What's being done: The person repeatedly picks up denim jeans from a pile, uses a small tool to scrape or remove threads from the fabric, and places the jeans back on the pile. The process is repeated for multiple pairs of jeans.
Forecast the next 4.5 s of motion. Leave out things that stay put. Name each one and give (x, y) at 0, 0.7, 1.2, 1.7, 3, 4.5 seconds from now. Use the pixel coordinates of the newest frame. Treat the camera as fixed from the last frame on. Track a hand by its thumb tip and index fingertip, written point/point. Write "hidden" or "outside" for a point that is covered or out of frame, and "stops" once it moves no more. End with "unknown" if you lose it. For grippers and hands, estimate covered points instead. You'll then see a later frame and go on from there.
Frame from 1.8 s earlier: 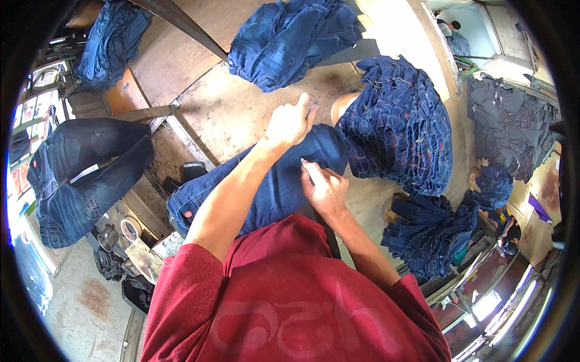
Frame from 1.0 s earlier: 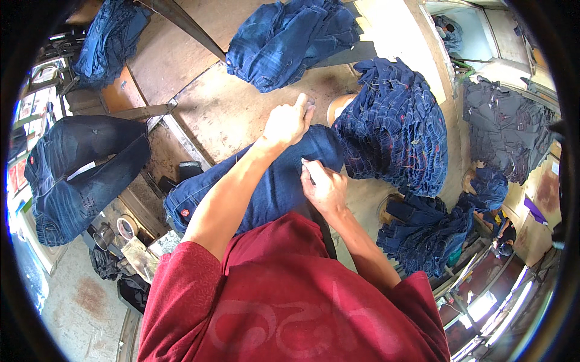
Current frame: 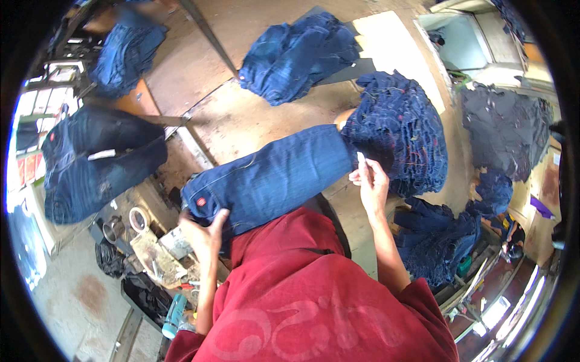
blue denim jeans: (270, 179) (266, 185) (263, 188) (261, 189) (262, 187) (283, 172)
small white scraping tool: (362, 160) (309, 200) (303, 210) (296, 211) (262, 230) (345, 157)
left hand: (219, 207)/(186, 205) (241, 207)/(252, 199) (236, 225)/(246, 209) (236, 230)/(243, 213) (232, 228)/(239, 222) (279, 200)/(264, 195)
right hand: (361, 163)/(358, 160) (305, 201)/(304, 195) (299, 212)/(299, 206) (292, 212)/(291, 205) (261, 230)/(262, 229) (343, 151)/(335, 159)

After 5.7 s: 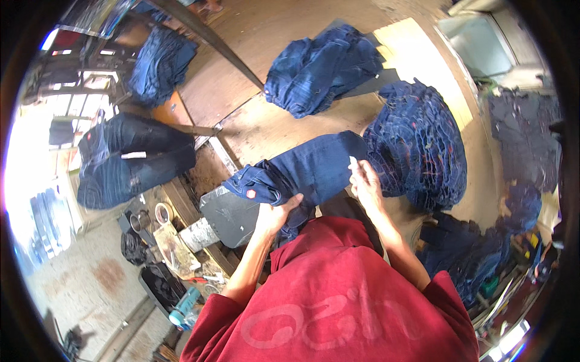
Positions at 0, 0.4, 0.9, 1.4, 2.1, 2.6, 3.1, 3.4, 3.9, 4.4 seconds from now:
blue denim jeans: (299, 174) (301, 169) (308, 170) (307, 168) (294, 181) (336, 146) (284, 186) (272, 194) (281, 188) (277, 182)
small white scraping tool: (355, 165) (323, 166) (326, 191) (307, 202) (381, 153) (346, 188) (298, 231) (293, 214) (286, 185) (285, 182)
left hand: (296, 195)/(291, 186) (296, 189)/(293, 182) (305, 202)/(311, 198) (299, 209)/(304, 203) (262, 252)/(265, 240) (322, 153)/(327, 144) (246, 243)/(241, 224) (227, 203)/(202, 184) (307, 148)/(288, 153) (300, 133)/(287, 145)
right hand: (351, 165)/(349, 169) (314, 182)/(327, 167) (330, 200)/(331, 191) (309, 209)/(312, 199) (367, 146)/(370, 158) (385, 125)/(396, 135) (286, 235)/(296, 234) (302, 195)/(304, 196) (288, 191)/(286, 183) (286, 190)/(284, 183)

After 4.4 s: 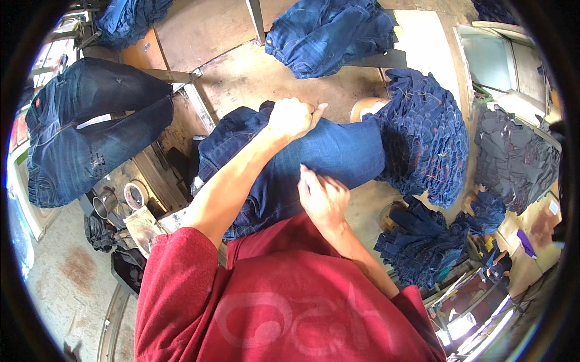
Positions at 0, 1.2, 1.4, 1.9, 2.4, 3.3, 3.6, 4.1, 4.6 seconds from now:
blue denim jeans: (292, 166) (296, 165) (295, 165) (296, 166) (295, 166) (283, 170) (294, 171) (311, 159) (313, 170)
small white scraping tool: (304, 169) (313, 183) (311, 171) (314, 179) (315, 172) (358, 174) (356, 182) (365, 196) (360, 196)
left hand: (326, 109)/(304, 118) (324, 107)/(305, 117) (325, 107)/(305, 118) (324, 107)/(305, 118) (324, 107)/(306, 116) (242, 209)/(207, 206) (249, 206)/(250, 191) (283, 193)/(269, 184) (280, 191)/(282, 182)
right hand: (305, 179)/(304, 170) (311, 182)/(311, 181) (311, 178)/(311, 180) (313, 180)/(312, 179) (316, 176)/(315, 178) (356, 180)/(354, 172) (354, 187)/(352, 180) (363, 199)/(361, 193) (359, 199)/(360, 192)

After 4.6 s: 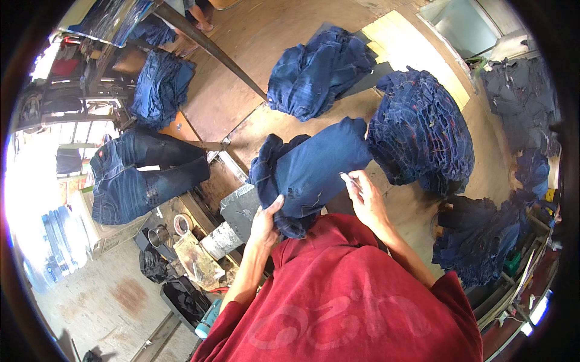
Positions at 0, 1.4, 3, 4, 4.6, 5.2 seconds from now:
blue denim jeans: (306, 174) (318, 169) (311, 168) (307, 184) (301, 195) (292, 185)
small white scraping tool: (350, 181) (304, 198) (326, 186) (313, 205) (375, 138) (381, 102)
left hand: (282, 194)/(287, 191) (295, 218)/(300, 207) (301, 194)/(304, 193) (298, 222)/(300, 210) (260, 206)/(262, 200) (258, 195)/(254, 188)
right hand: (349, 184)/(349, 178) (309, 215)/(308, 200) (314, 197)/(317, 200) (324, 206)/(325, 200) (370, 136)/(377, 144) (366, 103)/(378, 114)

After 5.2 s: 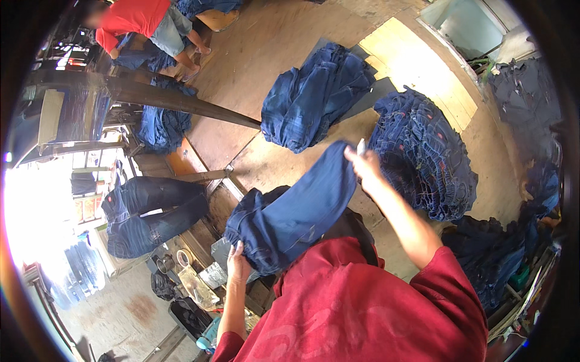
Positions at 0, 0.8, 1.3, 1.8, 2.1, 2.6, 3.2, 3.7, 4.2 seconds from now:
blue denim jeans: (290, 213) (312, 101) stops
blue denim jeans: hidden hidden (436, 154) (335, 196) (282, 222) (292, 220) (277, 232) (291, 222) (267, 234)
small white scraping tool: (362, 147) (456, 135) hidden hidden hidden (394, 173) (386, 176) (370, 180) (324, 219)
left hand: (241, 241)/(240, 232) (238, 141)/(238, 138) (377, 168)/(384, 172) (273, 200)/(281, 195) (223, 231)/(227, 228) (335, 229)/(328, 205) (347, 222)/(340, 202) (299, 227)/(282, 206) (311, 202)/(278, 180)
right hand: (345, 149)/(357, 160) (443, 154)/(452, 133) (446, 172)/(456, 171) (304, 255)/(316, 243) (347, 194)/(343, 204) (381, 153)/(377, 158) (264, 238)/(257, 238) (331, 180)/(353, 191) (326, 224)/(327, 214)

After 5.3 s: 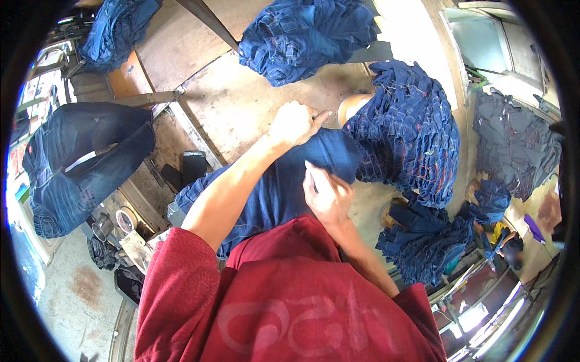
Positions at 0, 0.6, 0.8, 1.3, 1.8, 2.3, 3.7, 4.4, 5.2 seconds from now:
blue denim jeans: (276, 190) (280, 189) (279, 187) (280, 187) (282, 186) (282, 187) (258, 187) (263, 188) (263, 185)
small white scraping tool: (309, 167) (311, 164) (309, 161) (311, 163) (314, 170) (313, 163) (241, 193) (244, 190) (247, 187)
left hand: (331, 116)/(311, 125) (329, 115)/(313, 123) (328, 114)/(312, 122) (327, 114)/(313, 122) (327, 113)/(312, 121) (326, 112)/(311, 122) (241, 175)/(228, 175) stops
right hand: (311, 178)/(310, 171) (313, 174)/(311, 168) (311, 167)/(310, 165) (311, 169)/(312, 171) (313, 170)/(314, 173) (312, 168)/(316, 173) (242, 198)/(242, 199) (246, 197)/(248, 201) (249, 195)/(250, 199)

